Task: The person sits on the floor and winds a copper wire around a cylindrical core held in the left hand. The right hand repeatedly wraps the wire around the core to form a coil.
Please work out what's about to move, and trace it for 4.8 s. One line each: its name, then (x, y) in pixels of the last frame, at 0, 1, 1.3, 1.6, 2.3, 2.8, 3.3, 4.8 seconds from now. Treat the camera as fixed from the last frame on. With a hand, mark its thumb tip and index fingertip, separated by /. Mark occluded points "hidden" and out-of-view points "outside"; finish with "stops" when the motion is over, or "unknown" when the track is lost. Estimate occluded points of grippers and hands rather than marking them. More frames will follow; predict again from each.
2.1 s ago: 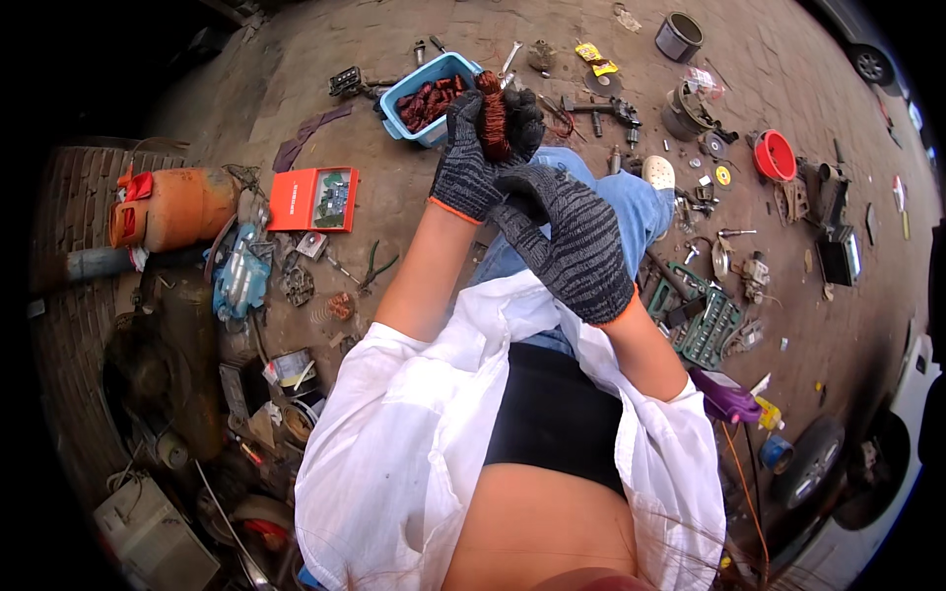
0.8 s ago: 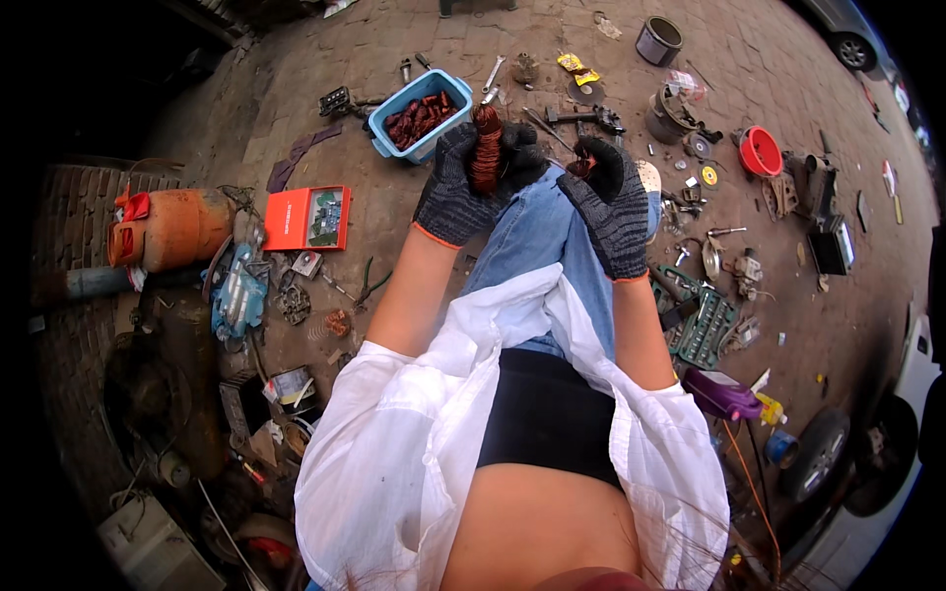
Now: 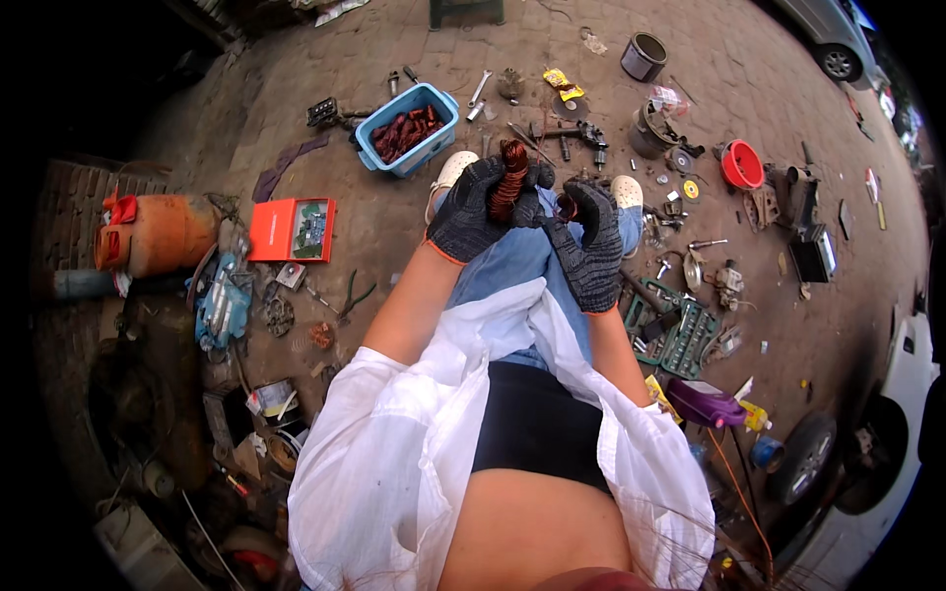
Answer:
wound copper wire bundle: (508, 179) (530, 248) (512, 218) (505, 214) (509, 219) (522, 247) (523, 188) (525, 187)
loose looped copper wire: (566, 207) (540, 235) (529, 246) (521, 245) (519, 244) (560, 219) (514, 265) (532, 233)
left hand: (495, 155)/(538, 167) (527, 265)/(547, 240) (513, 240)/(525, 209) (507, 232)/(519, 210) (510, 236)/(520, 208) (519, 274)/(532, 239) (509, 164)/(550, 172) (509, 175)/(531, 171)
right hand: (551, 224)/(576, 188) (598, 193)/(600, 167) (619, 203)/(619, 184) (660, 185)/(653, 181) (630, 192)/(633, 181) (604, 194)/(594, 195) (568, 220)/(564, 216) (570, 207)/(573, 200)

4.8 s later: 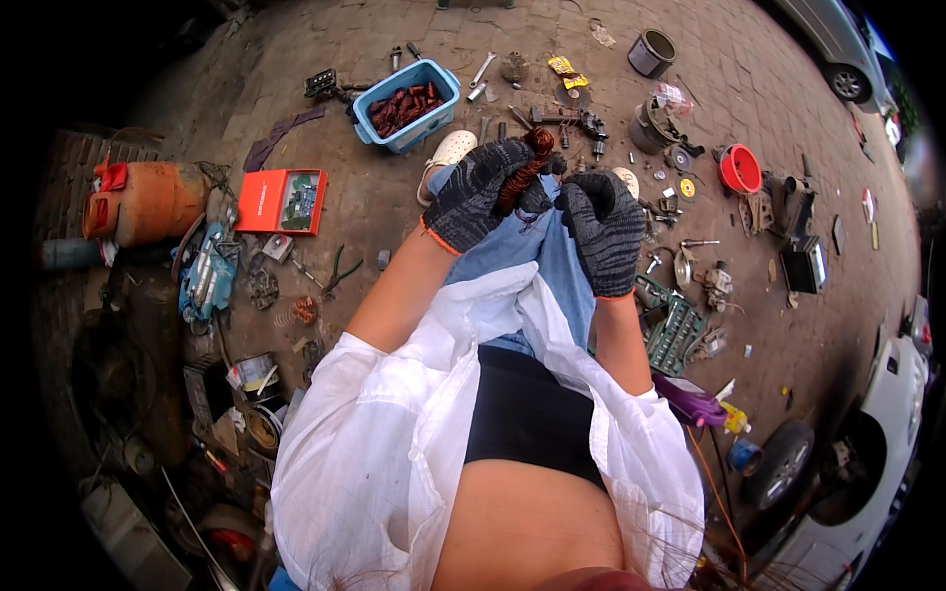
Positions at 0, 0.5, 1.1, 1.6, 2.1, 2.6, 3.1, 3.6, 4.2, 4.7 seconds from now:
loose looped copper wire: (529, 216) (550, 224) (526, 212) (529, 217) (534, 214) (535, 218) (536, 216) (534, 220) (559, 234) (578, 208)
left hand: (510, 154)/(533, 152) (507, 143)/(540, 143) (510, 137)/(540, 151) (517, 144)/(543, 150) (522, 150)/(546, 150) (538, 190)/(543, 159) (548, 193)/(552, 165) (541, 183)/(550, 161) (526, 151)/(545, 154) (512, 144)/(540, 153)
right hand: (571, 192)/(573, 185) (574, 187)/(562, 188) (595, 182)/(588, 180) (595, 181)/(584, 176) (585, 184)/(573, 184) (580, 187)/(566, 182) (581, 194)/(582, 185) (579, 200)/(581, 181) (611, 186)/(604, 178) (652, 183)/(645, 168)

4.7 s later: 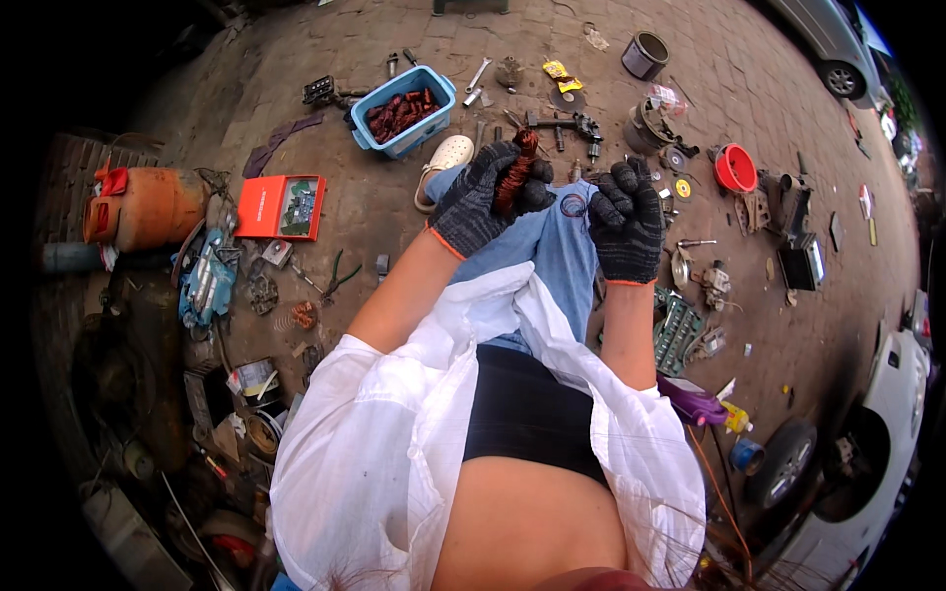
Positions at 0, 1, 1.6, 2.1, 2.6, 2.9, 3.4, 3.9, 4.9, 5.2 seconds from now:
wound copper wire bundle: (516, 171) (522, 184) (520, 177) (522, 177) (537, 189) (536, 185) (544, 185) (538, 191) (538, 183) (538, 183)
loose looped copper wire: (572, 205) (549, 229) (576, 257) (567, 234) (552, 242) (549, 236) (549, 294) (554, 297) (541, 270) (546, 265)
left hand: (507, 144)/(534, 152) (515, 161)/(540, 166) (520, 167)/(534, 162) (511, 157)/(540, 158) (531, 203)/(540, 181) (533, 192)/(540, 172) (544, 199)/(564, 181) (549, 214)/(555, 182) (541, 203)/(550, 176) (542, 201)/(547, 173)
right hand: (645, 179)/(637, 164) (573, 207)/(567, 196) (581, 209)/(587, 199) (583, 205)/(586, 193) (586, 205)/(593, 196) (575, 209)/(580, 197) (594, 210)/(581, 205) (589, 212)/(582, 203) (583, 217)/(584, 201) (578, 220)/(591, 198)

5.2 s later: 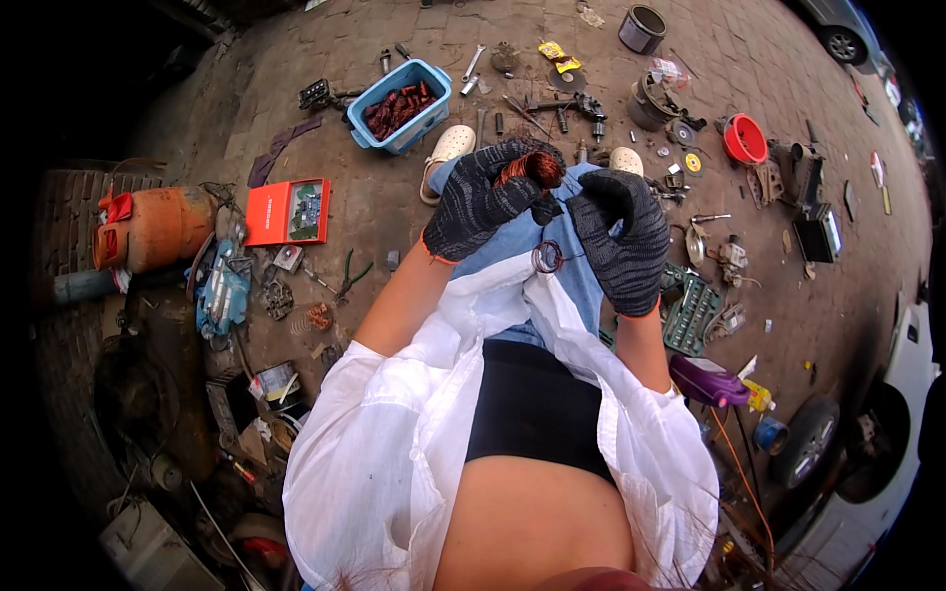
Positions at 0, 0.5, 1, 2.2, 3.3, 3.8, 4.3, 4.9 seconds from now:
wound copper wire bundle: (532, 171) (538, 174) (535, 172) (542, 211) (543, 201) (500, 187) (518, 203) (528, 210)
loose looped copper wire: (547, 256) (556, 250) (558, 235) (530, 262) hidden (558, 210) (561, 228) (574, 231)
left hand: (537, 190)/(542, 159) (538, 192)/(543, 162) (536, 186)/(545, 159) (529, 197)/(552, 187) (541, 201)/(552, 185) (485, 168)/(527, 174) (501, 188)/(546, 186) (523, 204)/(552, 194)
right hand: (576, 206)/(588, 183) (577, 199)/(587, 174) (578, 193)/(582, 180) (579, 207)/(574, 195) (585, 201)/(589, 187) (614, 192)/(604, 174) (600, 186)/(592, 177) (603, 182)/(610, 167)

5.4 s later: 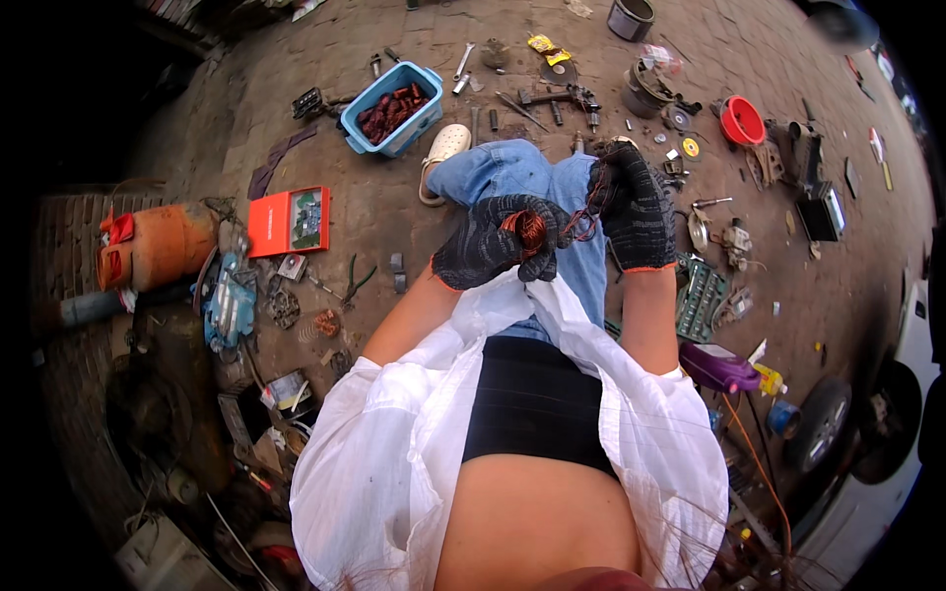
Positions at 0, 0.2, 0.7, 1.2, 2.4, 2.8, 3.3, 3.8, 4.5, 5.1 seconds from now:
wound copper wire bundle: (525, 226) (526, 218) (536, 219) (545, 237) (470, 160) (464, 158) (460, 158) (462, 157) (462, 159) (454, 155)
loose looped copper wire: (581, 225) (565, 220) (571, 221) (560, 207) (570, 163) (558, 164) (570, 168) (558, 168) (561, 175) (541, 195)
left hand: (517, 240)/(559, 222) (524, 233)/(557, 217) (539, 231)/(565, 215) (544, 256)/(571, 236) (446, 138)/(481, 137) (441, 137)/(480, 143) (437, 137)/(473, 136) (440, 136)/(474, 140) (437, 143)/(469, 139) (432, 138)/(464, 135)
right hand: (623, 154)/(608, 153) (604, 163)/(596, 151) (598, 195)/(599, 172) (600, 182)/(601, 146) (615, 197)/(610, 172) (556, 225)/(546, 217) (558, 225)/(548, 227) (556, 226)/(545, 215) (548, 234)/(544, 215) (563, 256)/(547, 249)

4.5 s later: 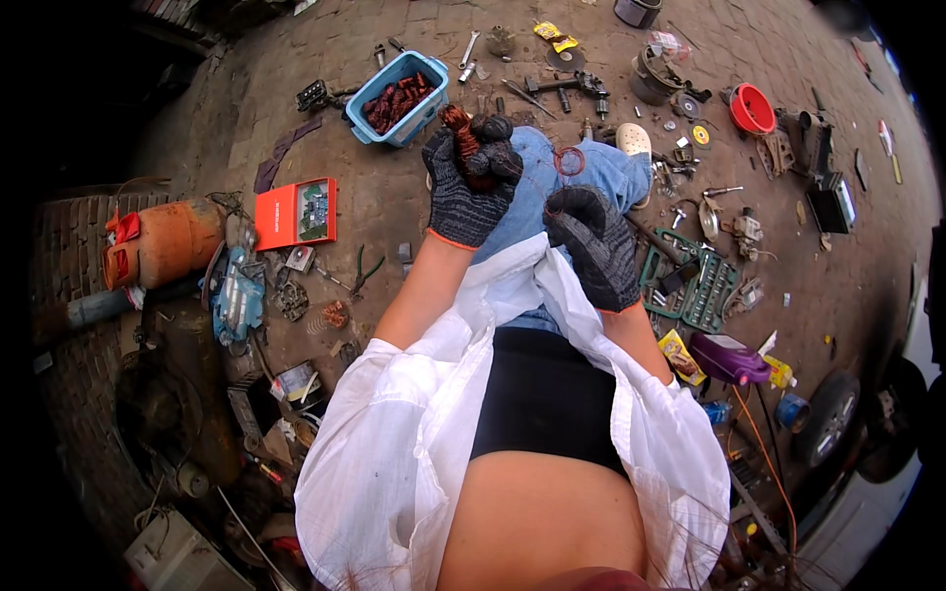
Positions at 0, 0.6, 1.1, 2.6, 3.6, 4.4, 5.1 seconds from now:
wound copper wire bundle: (467, 146) (459, 143) (463, 148) (404, 246) (499, 133) (476, 131) (454, 115)
loose looped copper wire: (569, 161) (549, 182) (579, 151) (557, 199) (531, 97) (512, 98) (484, 78)
left hand: (441, 130)/(474, 126) (435, 126)/(468, 122) (434, 134)/(469, 128) (418, 251)/(441, 242) (484, 106)/(518, 111) (456, 107)/(497, 112) (429, 97)/(472, 75)
right hand: (557, 222)/(552, 202) (572, 245)/(555, 237) (655, 220)/(645, 216) (611, 256)/(608, 249) (577, 186)/(571, 157) (624, 185)/(613, 185) (472, 403)/(445, 337)

